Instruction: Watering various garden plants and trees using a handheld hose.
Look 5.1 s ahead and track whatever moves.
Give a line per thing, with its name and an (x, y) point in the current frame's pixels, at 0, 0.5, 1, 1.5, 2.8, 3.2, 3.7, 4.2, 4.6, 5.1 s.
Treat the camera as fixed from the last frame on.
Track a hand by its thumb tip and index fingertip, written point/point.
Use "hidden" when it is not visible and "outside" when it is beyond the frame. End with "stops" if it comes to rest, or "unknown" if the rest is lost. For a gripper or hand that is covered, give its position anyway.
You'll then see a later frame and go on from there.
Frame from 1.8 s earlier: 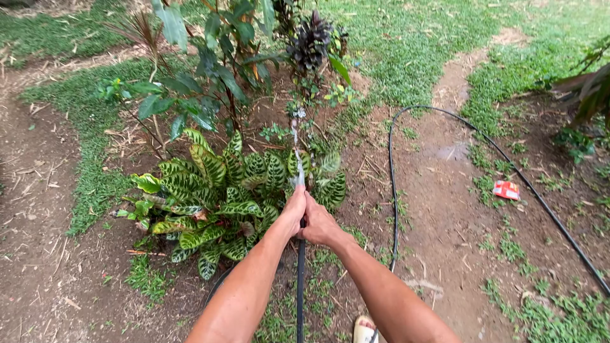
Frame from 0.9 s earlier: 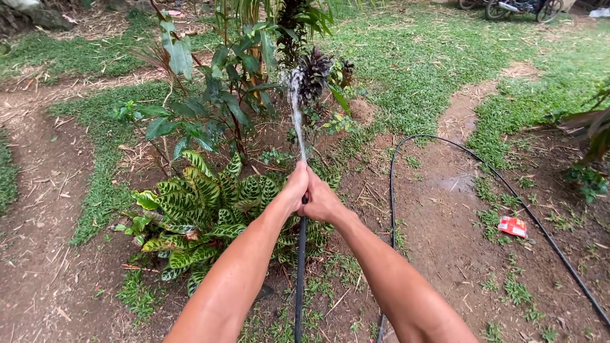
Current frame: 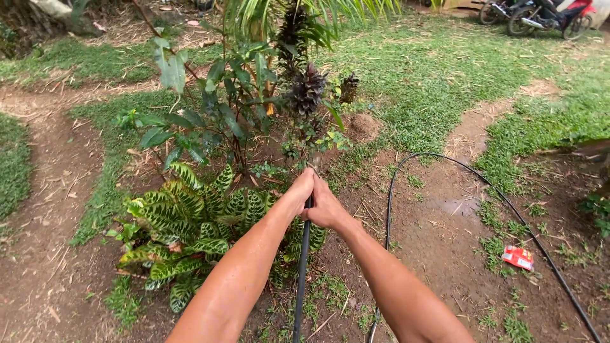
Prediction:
black garden hose: (303, 265) (308, 249) (310, 248) (311, 248) (299, 249) (300, 250) (301, 250) (300, 251) (299, 251) (295, 255)
left hand: (311, 170)/(319, 183) (303, 156)/(317, 174) (299, 146)/(313, 165) (304, 147)/(315, 167) (282, 150)/(298, 169) (285, 151)/(298, 170) (284, 151)/(297, 170) (281, 152)/(296, 172) (277, 155)/(292, 174) (266, 159)/(281, 176)
right hand: (304, 216)/(311, 170) (310, 183)/(320, 153) (318, 181)/(320, 152) (313, 182)/(317, 152) (294, 184)/(291, 155) (297, 182)/(299, 152) (295, 182)/(298, 154) (294, 181)/(297, 153) (293, 182)/(296, 153) (289, 184)/(292, 154)

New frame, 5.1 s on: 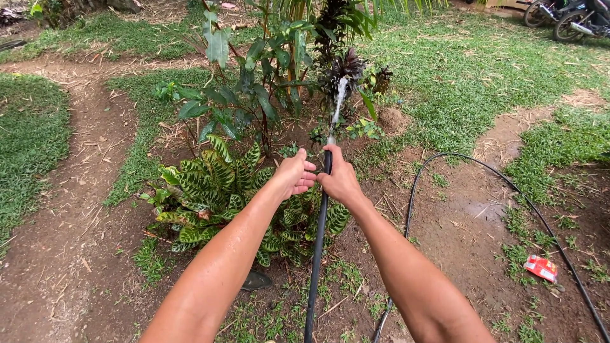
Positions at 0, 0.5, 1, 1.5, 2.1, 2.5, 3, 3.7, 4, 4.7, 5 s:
black garden hose: (318, 248) (317, 247) (320, 228) (320, 233) (343, 240) (345, 247) (341, 251) (330, 249) (327, 248) (293, 247) (274, 246)
left hand: (301, 150)/(314, 169) (309, 159)/(307, 163) (323, 157)/(323, 162) (329, 180)/(323, 180) (334, 178)/(328, 181) (335, 182)/(330, 184) (339, 184)/(334, 185) (338, 187)/(334, 188) (332, 181)/(328, 182) (298, 178)/(299, 181) (283, 172)/(283, 180)
right hand: (321, 178)/(328, 148) (320, 176)/(324, 146) (333, 147)/(341, 117) (332, 160)/(336, 127) (350, 145)/(357, 137) (365, 152)/(369, 145) (367, 157)/(373, 152) (372, 164)/(377, 159) (362, 166)/(366, 162) (307, 163)/(311, 158) (291, 160)/(296, 153)

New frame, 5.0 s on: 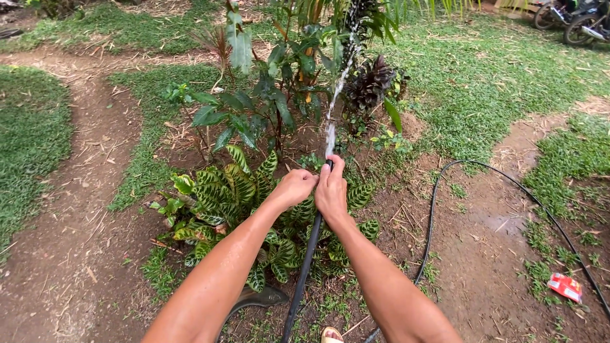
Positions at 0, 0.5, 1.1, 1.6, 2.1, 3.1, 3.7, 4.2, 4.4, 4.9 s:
black garden hose: (310, 252) (301, 251) (286, 254) (257, 259) (249, 260) (305, 247) (304, 246) (303, 250) (304, 254) (304, 265)
left hand: (317, 177)/(315, 184) (290, 172)/(288, 180) (266, 178)/(268, 184) (226, 187)/(228, 191) (213, 188)/(215, 189) (285, 172)/(288, 177) (290, 175)/(291, 181) (285, 175)/(287, 180) (284, 176)/(284, 183) (281, 184)/(282, 190)
right hand: (327, 164)/(330, 157) (296, 166)/(299, 157) (270, 173)/(273, 162) (226, 180)/(228, 170) (223, 179)/(225, 168) (291, 165)/(294, 156) (299, 164)/(302, 154) (292, 169)/(294, 160) (290, 171)/(293, 163) (288, 179)/(291, 170)

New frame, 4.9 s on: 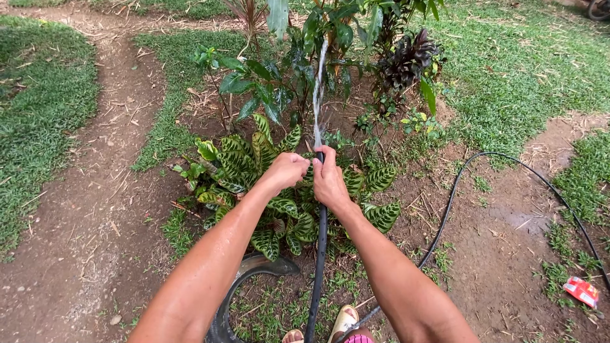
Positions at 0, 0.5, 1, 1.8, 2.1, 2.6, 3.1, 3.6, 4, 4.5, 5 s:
black garden hose: (321, 248) (329, 248) (344, 255) (370, 278) (369, 280) (375, 281) (391, 280) (406, 275) (406, 272) (388, 265) (409, 274)
left hand: (308, 163)/(307, 168) (316, 163)/(316, 169) (349, 172)/(347, 180) (386, 195)/(381, 201) (387, 198)/(382, 203) (386, 192)/(380, 198) (391, 187)/(385, 192) (395, 185)/(387, 190) (401, 191)/(390, 176) (408, 193)/(405, 188) (426, 207)/(429, 192)
right hand: (316, 159)/(320, 149) (335, 158)/(340, 148) (365, 168)/(374, 159) (412, 195)/(419, 187) (406, 197)/(413, 189) (406, 190)/(413, 182) (417, 183)/(424, 174) (428, 173)/(434, 163) (431, 172)/(434, 163) (421, 168)/(426, 160) (439, 180)/(446, 171)

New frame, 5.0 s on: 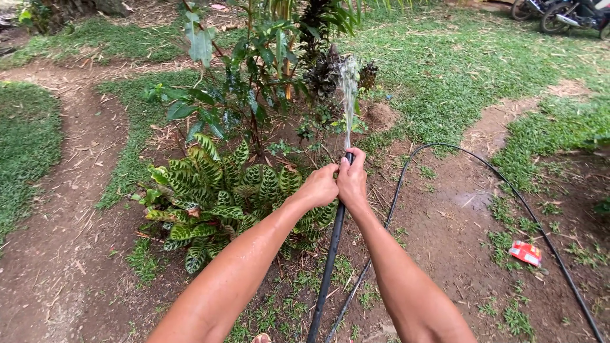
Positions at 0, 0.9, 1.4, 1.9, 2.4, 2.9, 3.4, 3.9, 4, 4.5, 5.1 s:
black garden hose: (334, 248) (335, 249) (336, 245) (340, 244) (341, 242) (333, 250) (321, 257) (318, 260) (319, 259) stops
left hand: (332, 183)/(337, 171) (326, 185)/(328, 167) (326, 179)/(330, 160) (334, 175)/(341, 162) (333, 183)/(342, 165) (331, 188)/(338, 170) (316, 192)/(323, 177) (309, 199)/(318, 186) (311, 199)/(319, 188) (314, 201)/(323, 188) (317, 203)/(329, 189)
right hand: (344, 159)/(350, 150) (334, 162)/(338, 153) (337, 155)/(341, 146) (346, 151)/(351, 143) (347, 156)/(352, 148) (349, 163)/(348, 157) (330, 170)/(328, 163) (325, 178)/(323, 171) (326, 178)/(324, 171) (330, 180)/(328, 172) (336, 182)/(336, 175)

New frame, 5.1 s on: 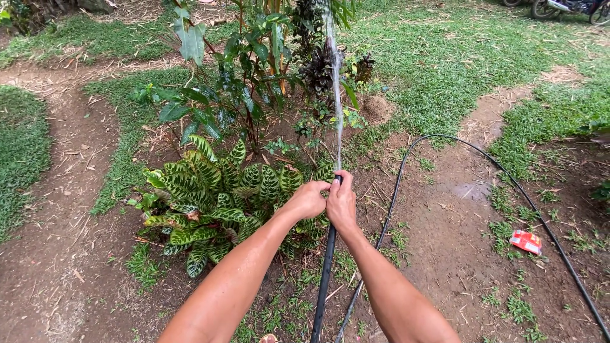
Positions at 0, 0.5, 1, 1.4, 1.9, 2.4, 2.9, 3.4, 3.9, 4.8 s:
black garden hose: (328, 259) (334, 263) (328, 260) (317, 266) (302, 285) (298, 306) (287, 337) outside (270, 342) (209, 333)
left hand: (319, 201)/(331, 186) (327, 205)/(336, 193) (320, 205)/(324, 193) (307, 207)/(309, 197) (293, 223)/(297, 207) (289, 239)/(296, 228) (285, 266)/(285, 259) (277, 273)/(280, 264) (261, 255)/(264, 250) (173, 259)/(180, 252)
right hand: (337, 179)/(337, 173) (340, 184)/(340, 177) (329, 184)/(327, 175) (312, 188)/(312, 179) (302, 199)/(301, 190) (300, 218)/(303, 208) (289, 247)/(294, 234) (285, 253)/(290, 240) (264, 247)/(269, 232) (169, 254)/(175, 240)

